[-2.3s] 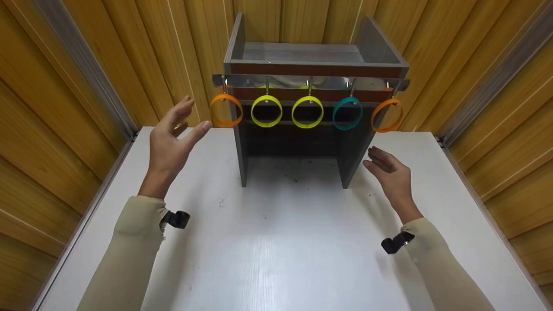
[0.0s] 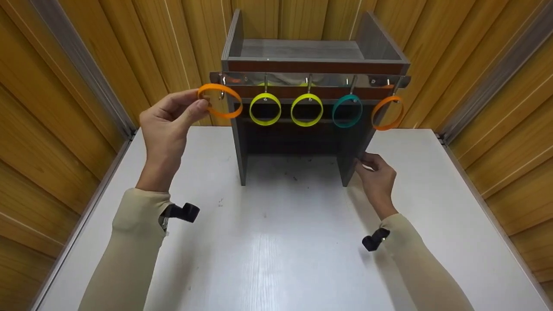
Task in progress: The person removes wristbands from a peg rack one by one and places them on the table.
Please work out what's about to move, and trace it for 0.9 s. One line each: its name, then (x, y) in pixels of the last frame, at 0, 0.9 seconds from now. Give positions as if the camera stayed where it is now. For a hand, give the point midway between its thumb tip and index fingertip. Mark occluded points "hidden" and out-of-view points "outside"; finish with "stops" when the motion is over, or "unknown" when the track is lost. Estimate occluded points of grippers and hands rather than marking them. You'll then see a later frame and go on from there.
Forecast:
orange wristband: (220, 101) (196, 134)
left hand: (207, 101) (186, 137)

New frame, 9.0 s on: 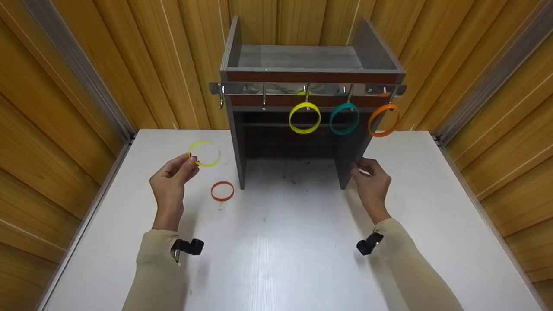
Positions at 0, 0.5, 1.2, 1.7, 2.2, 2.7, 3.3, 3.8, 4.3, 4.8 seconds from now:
yellow wristband: (204, 154) (199, 165) (200, 180) (199, 187) (199, 188) stops
left hand: (197, 160) (191, 171) (192, 185) (192, 190) (193, 192) (195, 192) (194, 196) (194, 191) (209, 168) (233, 153)

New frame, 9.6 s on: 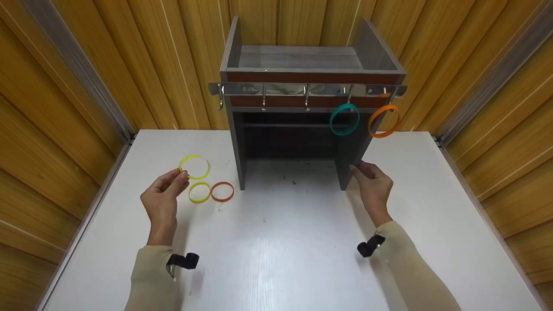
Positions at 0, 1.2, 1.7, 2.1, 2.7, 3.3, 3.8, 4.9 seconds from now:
yellow wristband: (194, 168) (175, 186) (176, 194) stops
left hand: (188, 174) (169, 192) (169, 199) (170, 202) (171, 201) (190, 178) (213, 164) (245, 165)

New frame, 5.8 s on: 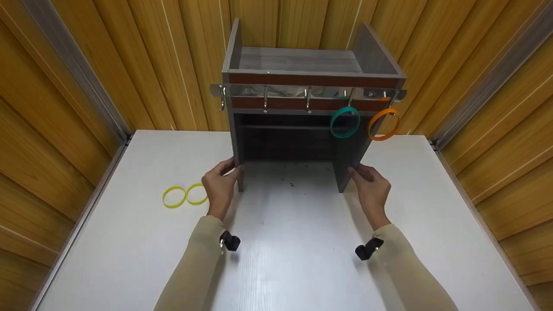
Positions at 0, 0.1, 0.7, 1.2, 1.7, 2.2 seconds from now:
right hand: (357, 170) (356, 170) (364, 165) (385, 148) (396, 138) (401, 134)

